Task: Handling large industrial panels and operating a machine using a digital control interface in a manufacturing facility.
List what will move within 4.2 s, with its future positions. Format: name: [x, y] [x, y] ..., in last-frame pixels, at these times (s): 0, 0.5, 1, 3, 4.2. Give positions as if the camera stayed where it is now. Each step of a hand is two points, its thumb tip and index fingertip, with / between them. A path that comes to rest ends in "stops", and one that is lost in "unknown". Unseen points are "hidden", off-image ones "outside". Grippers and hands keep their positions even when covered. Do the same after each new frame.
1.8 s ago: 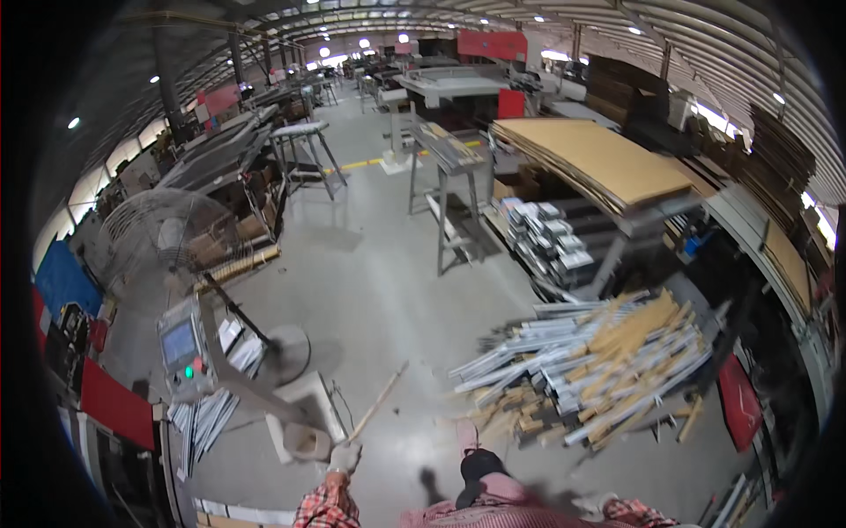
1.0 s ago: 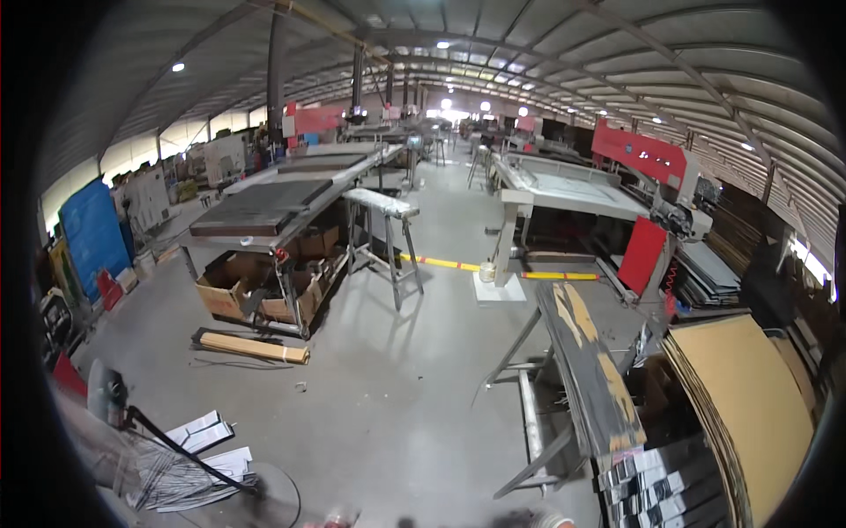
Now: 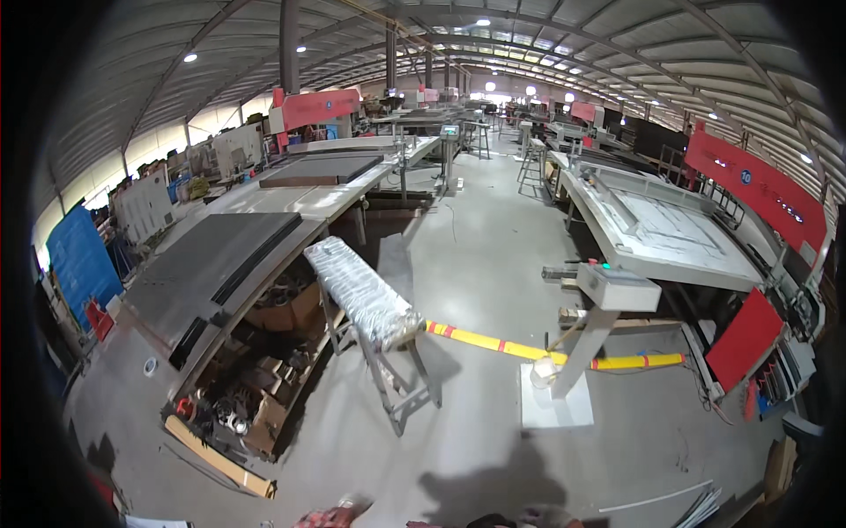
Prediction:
left hand: [378, 500]/[377, 499] [442, 334]/[448, 338] [469, 251]/[466, 255] [489, 166]/[488, 168] [485, 151]/[486, 154]
right hand: [525, 517]/[529, 509] [524, 347]/[528, 347] [526, 326]/[528, 334] [522, 214]/[523, 218] [519, 180]/[521, 183]

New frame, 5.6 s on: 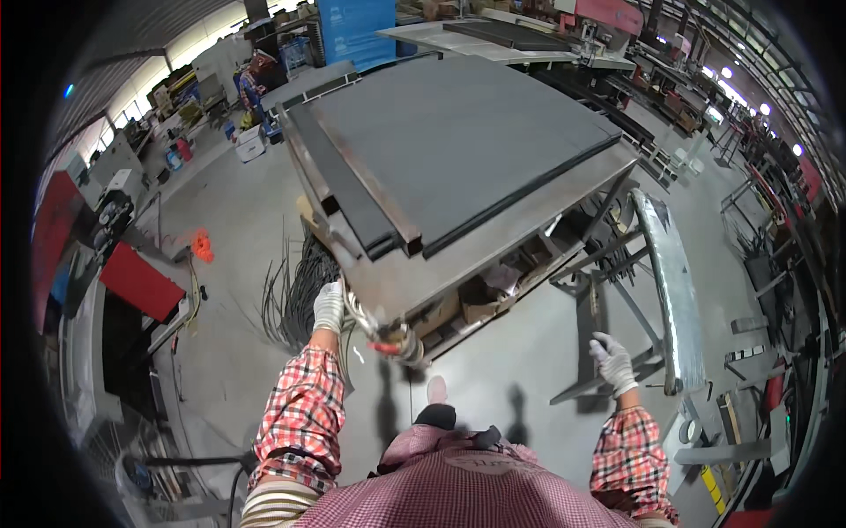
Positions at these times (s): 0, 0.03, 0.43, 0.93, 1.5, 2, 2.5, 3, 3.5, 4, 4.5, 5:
long-bladed knife: hidden hidden [324, 257] [293, 299] [281, 304] [272, 248] [225, 180] [294, 125] [396, 72] [506, 40] [533, 82] [530, 90]
rusty square metal tube: [307, 165] [307, 165] [307, 165] [307, 165] [301, 163] [292, 165] [239, 133] [267, 119] [363, 100] [473, 40] [545, 37] [580, 70]
sawhorse with plastic-wrapped top: [673, 288] [673, 288] [673, 288] [673, 288] [673, 288] [673, 288] [673, 288] [673, 288] [585, 229] [606, 285] [638, 121] hidden
left hand: [338, 278]/[346, 289] [336, 273]/[341, 283] [339, 271]/[327, 266] [311, 315]/[314, 320] [302, 311]/[306, 315] [290, 260]/[295, 261] [256, 168]/[269, 173] [245, 130]/[255, 127] [348, 60]/[354, 50] [499, 37]/[490, 35] [551, 92]/[559, 109] [551, 100]/[546, 107]
right hand: [596, 342]/[597, 336] [583, 341]/[585, 333] [503, 330]/[505, 320] [465, 282]/[452, 271] [324, 225]/[318, 208] [318, 226]/[313, 215] [221, 223]/[224, 215] [328, 155]/[325, 154] [623, 221]/[632, 245] [630, 321]/[632, 338] [574, 118]/[583, 112] [608, 120]/[613, 120]

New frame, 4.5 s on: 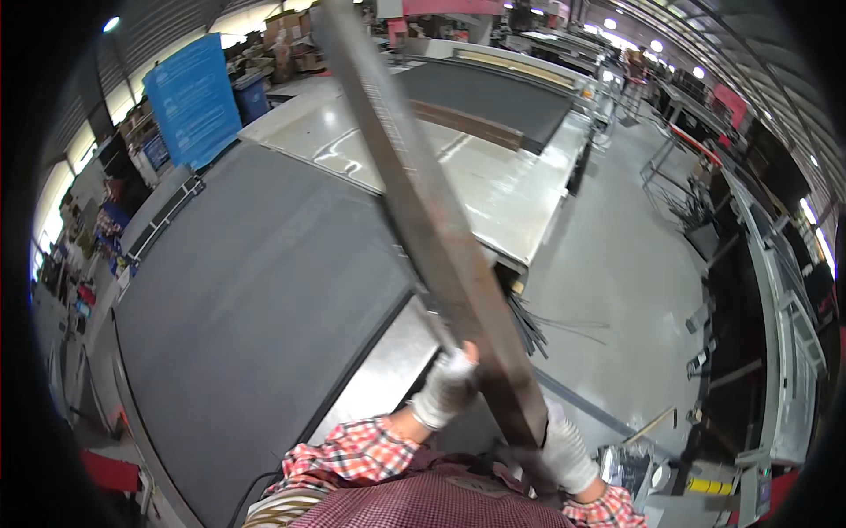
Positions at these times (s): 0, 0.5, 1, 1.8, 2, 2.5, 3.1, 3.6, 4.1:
long-bladed knife: [427, 304] [422, 256] [468, 333] [569, 387] [558, 390] [656, 328] [656, 328] [623, 346] [613, 335]
rusty square metal tube: [434, 231] [512, 200] [469, 213] [528, 252] [555, 269] [572, 285] stops
left hand: [466, 353]/[484, 343] [467, 266]/[460, 263] [529, 326]/[517, 322] [626, 378]/[610, 375] [621, 374]/[613, 370] [654, 353]/[647, 349] [600, 338]/[584, 315] [597, 336]/[582, 313] [601, 330]/[584, 311]
right hand: [513, 465]/[531, 404] [568, 285]/[573, 265] [524, 265]/[528, 251] [571, 294]/[558, 275] [614, 318]/[600, 304] [668, 351]/[666, 354] [669, 357]/[668, 347] [650, 354]/[644, 339] [633, 346]/[627, 339]

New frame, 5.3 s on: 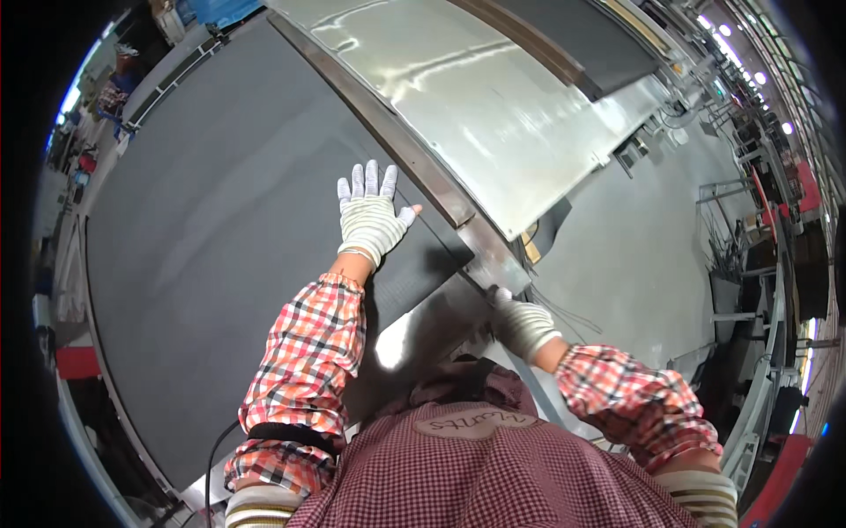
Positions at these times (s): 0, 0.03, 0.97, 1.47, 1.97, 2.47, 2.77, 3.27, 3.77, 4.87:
long-bladed knife: [472, 280] [469, 279] [191, 242] stops
rusty square metal tube: [385, 128] [385, 128] [385, 128] [385, 128] [385, 128] [385, 128] [404, 154] [422, 181] stops
dark gray sheet offcut strip: [423, 218] [423, 218] [400, 207] [500, 313] [590, 324] hidden hidden hidden hidden hidden
left hand: [413, 209]/[391, 166] [413, 209]/[391, 166] [389, 219]/[371, 185] [391, 213]/[371, 177] [363, 216]/[349, 182] [367, 316]/[346, 283] [391, 311]/[366, 279] [398, 311]/[372, 280] [399, 309]/[398, 293] [402, 291]/[403, 277]
right hand: [491, 303]/[491, 296] [492, 299]/[492, 292] [415, 227]/[422, 236] [577, 409]/[581, 406] [553, 342]/[560, 331] [507, 270]/[502, 249] [467, 236]/[452, 190] [491, 294]/[488, 270] [483, 293]/[483, 268] [480, 296]/[481, 268]

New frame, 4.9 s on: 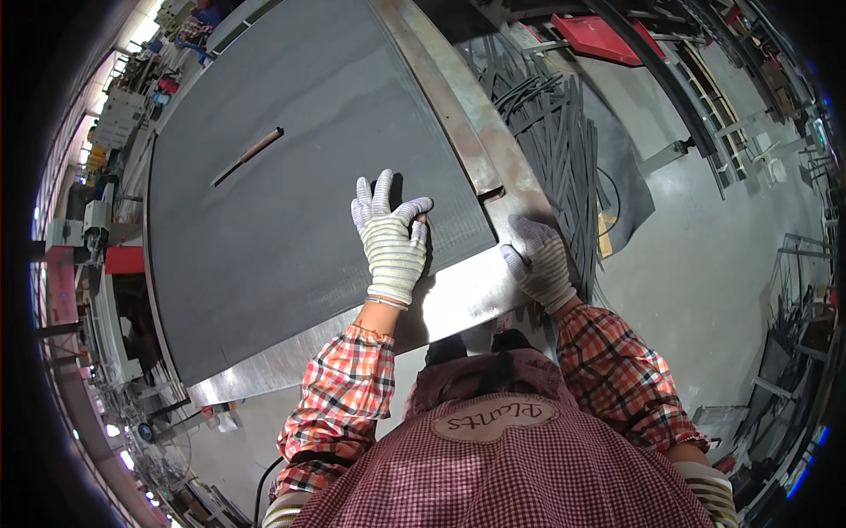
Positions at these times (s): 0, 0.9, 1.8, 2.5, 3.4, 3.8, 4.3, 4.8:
left hand: [423, 222]/[426, 207] [433, 206]/[431, 196] [445, 190]/[435, 186] [311, 161]/[310, 128] [148, 310]/[148, 308] [158, 261]/[153, 257] [163, 264]/[157, 253] [152, 276]/[153, 269]
right hand: [509, 250]/[518, 220] [506, 253]/[516, 222] [499, 265]/[508, 236] [458, 132]/[461, 106] [161, 268]/[162, 243] [153, 323]/[154, 306] [159, 325]/[159, 311] [230, 107]/[235, 87]

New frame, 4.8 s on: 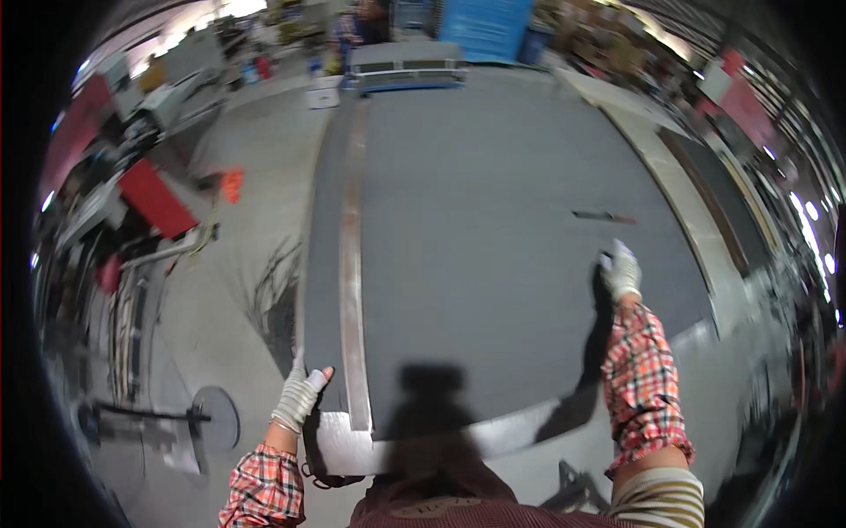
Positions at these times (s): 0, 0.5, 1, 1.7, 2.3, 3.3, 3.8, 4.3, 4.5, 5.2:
long-bladed knife: [604, 216] [607, 219] [612, 340] [334, 391] [322, 383] [334, 378] [334, 398] [348, 396] [353, 403] [396, 498]
left hand: [331, 374]/[302, 348] [334, 377]/[309, 355] [343, 356]/[340, 337] [346, 339]/[339, 351] [358, 339]/[360, 337] [372, 344]/[367, 329] [375, 327]/[347, 307] [371, 321]/[346, 305] [373, 323]/[345, 306] [364, 319]/[340, 302]
right hand: [606, 257]/[617, 243] [626, 227]/[625, 218] [610, 335]/[618, 319] [364, 438]/[381, 411] [351, 432]/[368, 403] [354, 404]/[372, 397] [358, 428]/[376, 429] [366, 425]/[378, 422] [372, 432]/[385, 430] [409, 522]/[426, 526]

